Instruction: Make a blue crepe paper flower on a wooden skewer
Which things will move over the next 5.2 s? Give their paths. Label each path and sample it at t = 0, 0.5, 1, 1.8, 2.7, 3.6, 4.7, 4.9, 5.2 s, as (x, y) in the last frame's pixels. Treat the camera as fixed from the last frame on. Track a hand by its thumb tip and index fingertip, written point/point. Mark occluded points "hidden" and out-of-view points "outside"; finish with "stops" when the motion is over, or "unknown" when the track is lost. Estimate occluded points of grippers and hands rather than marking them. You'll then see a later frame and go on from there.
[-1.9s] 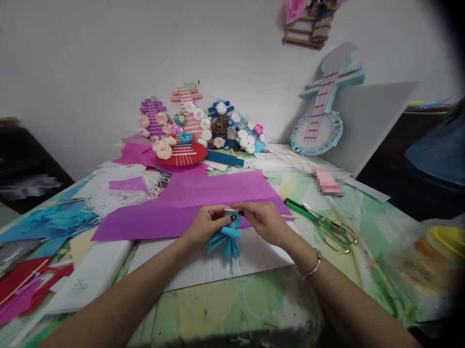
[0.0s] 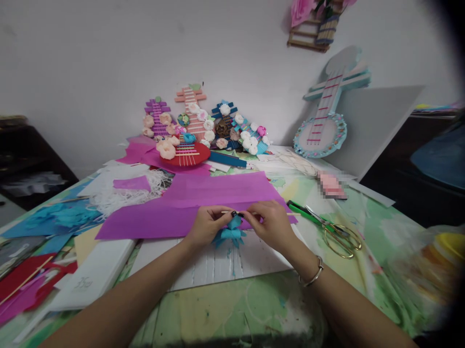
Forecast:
left hand: (238, 214)/(239, 214) (238, 213)/(240, 216) (239, 217)/(242, 213) (238, 215)/(242, 213) (234, 214)/(239, 214) (230, 223)/(235, 221) (233, 220)/(236, 222) (234, 223)/(235, 223) (233, 228)/(235, 228)

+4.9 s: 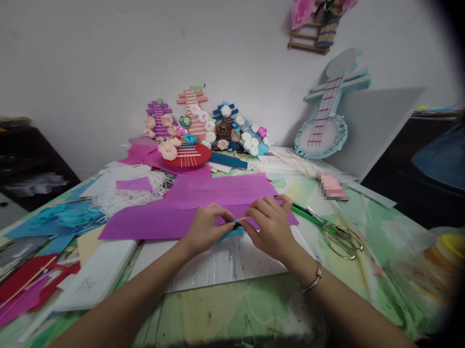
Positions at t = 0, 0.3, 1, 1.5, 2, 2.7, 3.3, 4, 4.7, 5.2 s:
blue crepe paper flower: (235, 232) (231, 237) (229, 220) (236, 228) (242, 230) (241, 242) (239, 244) stops
wooden skewer: (254, 216) (254, 216) (246, 181) (247, 185) (244, 185) (260, 196) stops
left hand: (235, 224)/(236, 224) (235, 229)/(237, 229) (231, 210)/(230, 207) (238, 216)/(237, 213) (238, 219)/(238, 217) (243, 231)/(241, 226) (242, 234)/(239, 229) (243, 233)/(238, 228) stops
right hand: (243, 218)/(247, 219) (243, 221)/(246, 223) (244, 213)/(244, 212) (245, 217)/(246, 220) (249, 219)/(250, 220) (250, 205)/(251, 208) (251, 207)/(250, 209) (250, 208)/(251, 208) (249, 208)/(247, 209) (249, 208)/(246, 208)

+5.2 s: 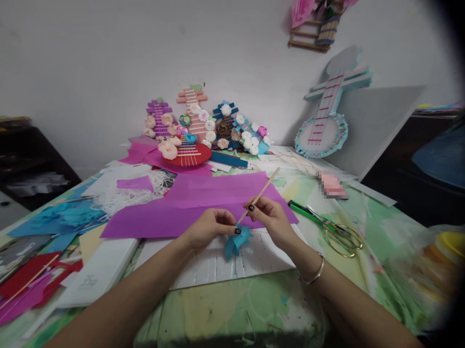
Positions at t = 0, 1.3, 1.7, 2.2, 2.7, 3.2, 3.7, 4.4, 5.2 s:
wooden skewer: (259, 196) (260, 198) (260, 199) (261, 199) (261, 199) (260, 200) (260, 200) (260, 201) (270, 195)
left hand: (242, 232)/(235, 226) (241, 235)/(225, 226) (242, 234)/(225, 226) (242, 235)/(227, 226) (242, 235)/(228, 225) (242, 235)/(240, 221) (242, 235)/(239, 222) (242, 237)/(241, 229) (242, 235)/(240, 228)
right hand: (250, 206)/(247, 207) (249, 205)/(247, 205) (250, 204)/(247, 208) (250, 204)/(247, 207) (250, 204)/(247, 207) (252, 204)/(250, 208) (252, 204)/(250, 209) (254, 201)/(251, 208) (282, 183)/(275, 190)

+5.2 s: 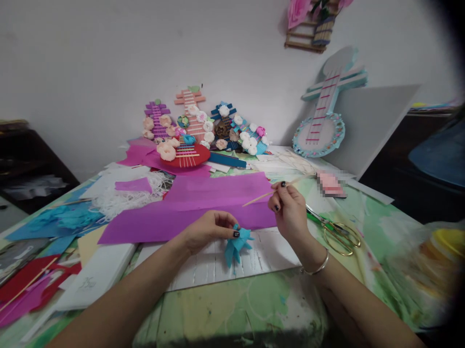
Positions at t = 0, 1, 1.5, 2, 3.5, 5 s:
blue crepe paper flower: (237, 245) (233, 243) (236, 236) (234, 228) (242, 226) (237, 223)
wooden skewer: (267, 194) (256, 210) (260, 206) (255, 210) (261, 208) (257, 210)
left hand: (240, 235)/(238, 228) (239, 219)/(235, 219) (235, 242)/(244, 228) (230, 226)/(233, 223) (243, 223)/(244, 216) (238, 218)/(231, 216)
right hand: (279, 183)/(272, 190) (243, 216)/(244, 213) (250, 212)/(246, 207) (242, 221)/(245, 212) (248, 218)/(253, 212) (241, 220)/(247, 213)

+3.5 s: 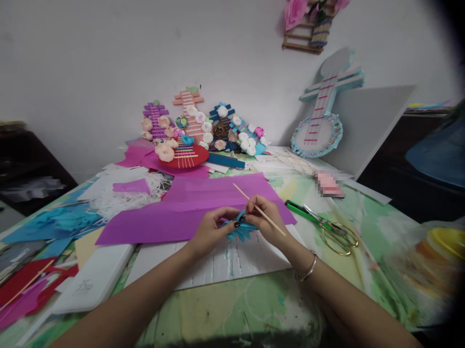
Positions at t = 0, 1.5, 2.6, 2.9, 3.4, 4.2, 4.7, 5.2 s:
left hand: (241, 224)/(242, 216) (236, 219)/(229, 217) (237, 220)/(233, 218) (237, 221)/(233, 218) stops
right hand: (246, 218)/(251, 213) (239, 220)/(245, 214) (239, 220)/(245, 214) (238, 225)/(244, 218) (239, 225)/(244, 218) (242, 221)/(247, 214) stops

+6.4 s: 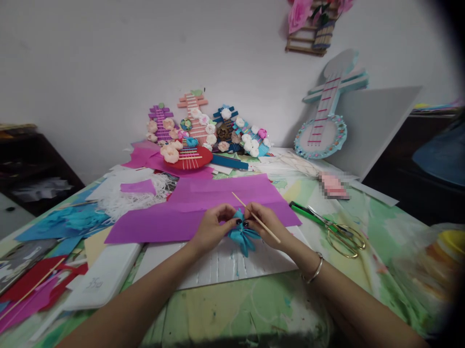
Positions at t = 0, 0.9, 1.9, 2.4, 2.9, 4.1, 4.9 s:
blue crepe paper flower: (242, 232) (235, 233) (233, 237) (235, 237) (234, 236) (236, 235) (237, 229)
wooden skewer: (256, 217) (243, 211) (248, 215) (251, 216) (253, 215) stops
left hand: (241, 221)/(237, 218) (238, 217)/(239, 212) (238, 221)/(239, 213) (237, 211)/(237, 216) (239, 217)/(237, 213) (241, 220)/(238, 214) (241, 223)/(239, 213)
right hand: (247, 223)/(248, 220) (253, 215)/(246, 210) (250, 216)/(237, 211) (248, 218)/(237, 213) (248, 216)/(245, 215) (245, 215)/(259, 219) (243, 215)/(258, 216)

